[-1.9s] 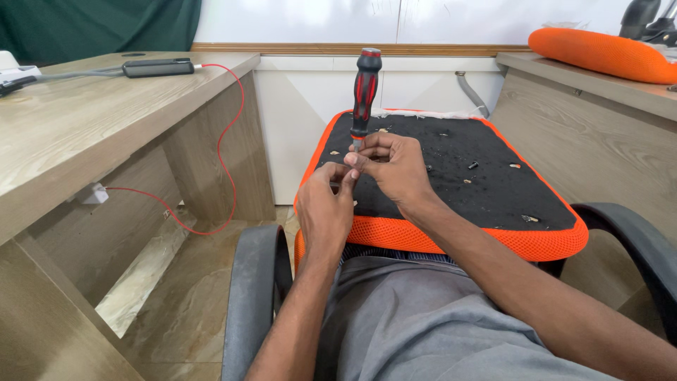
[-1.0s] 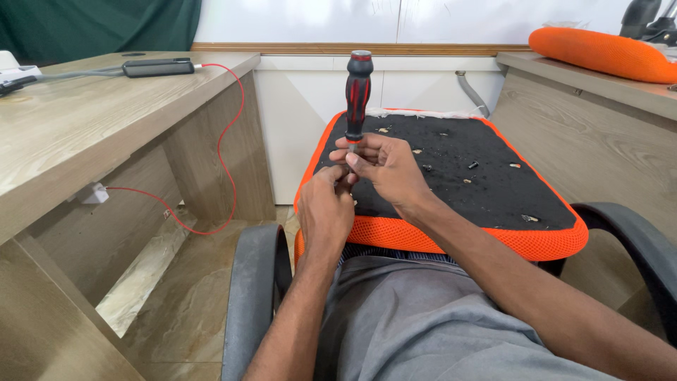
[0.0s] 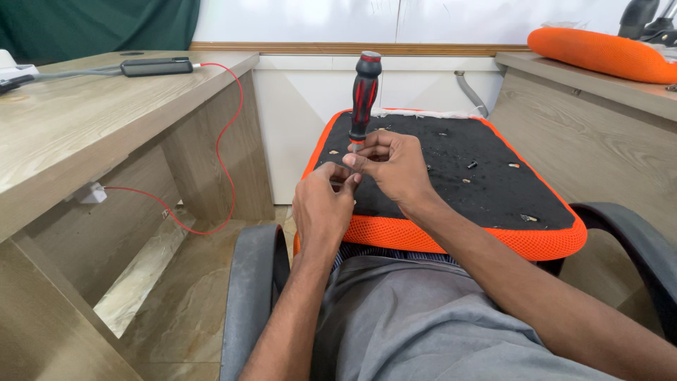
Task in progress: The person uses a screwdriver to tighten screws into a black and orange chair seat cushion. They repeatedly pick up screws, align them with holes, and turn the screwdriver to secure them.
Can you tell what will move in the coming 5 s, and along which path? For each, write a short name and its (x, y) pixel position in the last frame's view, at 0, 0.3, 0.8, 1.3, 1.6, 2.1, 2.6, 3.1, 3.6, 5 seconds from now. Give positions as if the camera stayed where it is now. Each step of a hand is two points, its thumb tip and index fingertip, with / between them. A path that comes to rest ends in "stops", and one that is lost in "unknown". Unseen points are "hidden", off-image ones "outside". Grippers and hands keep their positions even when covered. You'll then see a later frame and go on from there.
left hand: (355, 175)/(348, 180) (349, 175)/(348, 176) (351, 177)/(349, 180) (353, 176)/(347, 180) (343, 176)/(346, 175) (355, 175)/(346, 180) (352, 175)/(348, 178) (343, 182)/(349, 177) (350, 179)/(350, 175) (347, 175)/(348, 173)
right hand: (348, 159)/(353, 150) (347, 154)/(345, 154) (348, 159)/(348, 151) (349, 161)/(354, 152) (353, 158)/(347, 149) (350, 161)/(350, 152) (348, 161)/(350, 152) (349, 157)/(339, 148) (347, 161)/(339, 152) (348, 159)/(343, 152)

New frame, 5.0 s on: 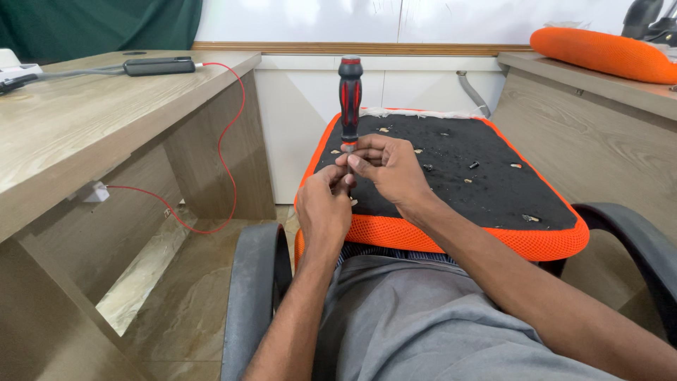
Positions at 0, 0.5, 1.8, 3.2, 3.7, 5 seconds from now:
right hand: (349, 159)/(344, 152) (347, 159)/(341, 149) (352, 161)/(347, 152) (352, 160)/(346, 145) (346, 160)/(346, 143) (346, 143)/(351, 134)

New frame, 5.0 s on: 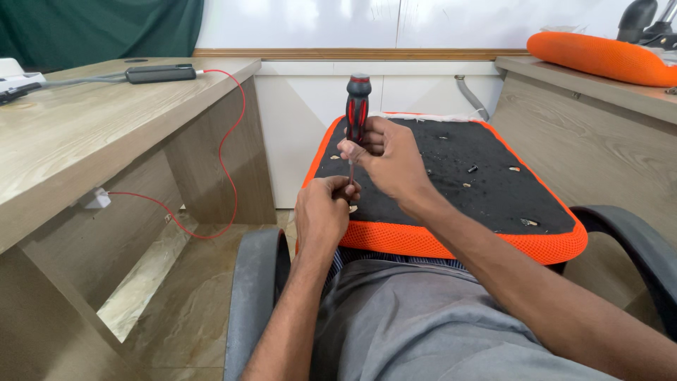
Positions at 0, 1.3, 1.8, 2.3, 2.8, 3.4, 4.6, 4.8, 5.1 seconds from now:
right hand: (345, 147)/(350, 138) (356, 134)/(341, 121) (346, 141)/(340, 126) (348, 144)/(346, 130) (348, 152)/(337, 137) (337, 152)/(358, 135) (344, 150)/(336, 133) (343, 148)/(338, 133) (347, 149)/(333, 128)

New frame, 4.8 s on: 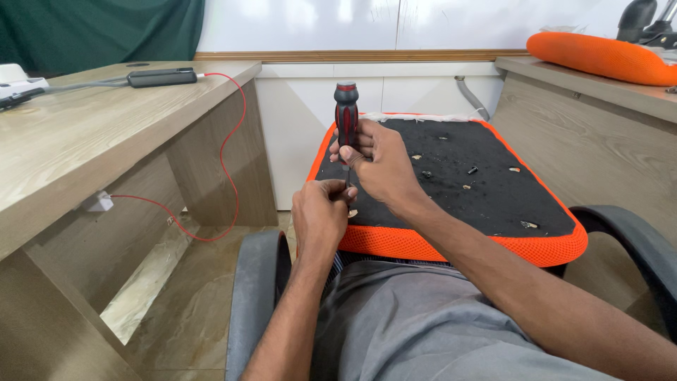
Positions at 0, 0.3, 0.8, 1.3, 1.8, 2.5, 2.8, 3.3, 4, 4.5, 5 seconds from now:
black and red screwdriver: (347, 151) (344, 155) (352, 154) (352, 154) (358, 148) (469, 118) (473, 142) (462, 160) (458, 162) (452, 162) (445, 162)
black and orange seat cushion: (438, 185) (438, 185) (438, 185) (438, 185) (438, 185) (438, 185) (438, 185) (438, 185) (432, 187) (434, 199) (431, 196)
small dark metal screw: hidden (407, 204) (407, 204) (407, 204) (407, 204) (407, 204) (403, 203) hidden hidden hidden (384, 198)
left hand: (349, 187)/(348, 184) (350, 188)/(349, 186) (352, 191)/(351, 188) (348, 193)/(352, 190) (344, 194)/(352, 189) (378, 191)/(364, 191) (413, 210)/(404, 192) (366, 174)/(360, 175) (323, 169)/(317, 173) (319, 193)/(316, 189) (386, 185)/(378, 188)
right hand: (341, 150)/(336, 136) (345, 151)/(331, 130) (351, 151)/(341, 136) (348, 151)/(342, 138) (347, 146)/(360, 138) (455, 117)/(464, 109) (463, 143)/(471, 133) (449, 162)/(456, 155) (445, 168)/(450, 156) (440, 170)/(445, 159) (433, 167)/(441, 156)

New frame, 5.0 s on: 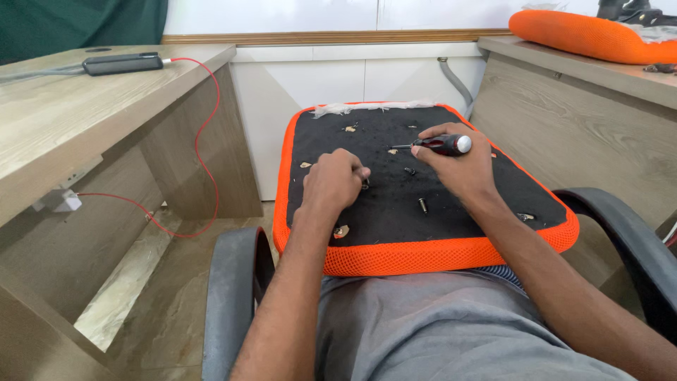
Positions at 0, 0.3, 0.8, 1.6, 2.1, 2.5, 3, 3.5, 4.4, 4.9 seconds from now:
black and red screwdriver: (427, 145) (426, 148) (424, 149) (421, 150) (420, 148) (421, 149) (421, 149) (422, 149) (421, 145) (432, 123)
left hand: (366, 171)/(359, 174) (365, 177)/(356, 174) (365, 179)/(365, 164) (363, 169)/(366, 169) (357, 180)/(368, 172) (369, 179)/(371, 168) (369, 178)/(372, 174) (376, 181)/(362, 180) (368, 187)/(372, 179) (342, 160)/(355, 153)
right hand: (415, 151)/(423, 139) (412, 154)/(420, 142) (412, 155)/(420, 143) (410, 158)/(417, 143) (409, 157)/(416, 144) (410, 158)/(417, 143) (410, 157)/(416, 144) (411, 158)/(416, 144) (411, 156)/(416, 139) (434, 109)/(428, 113)

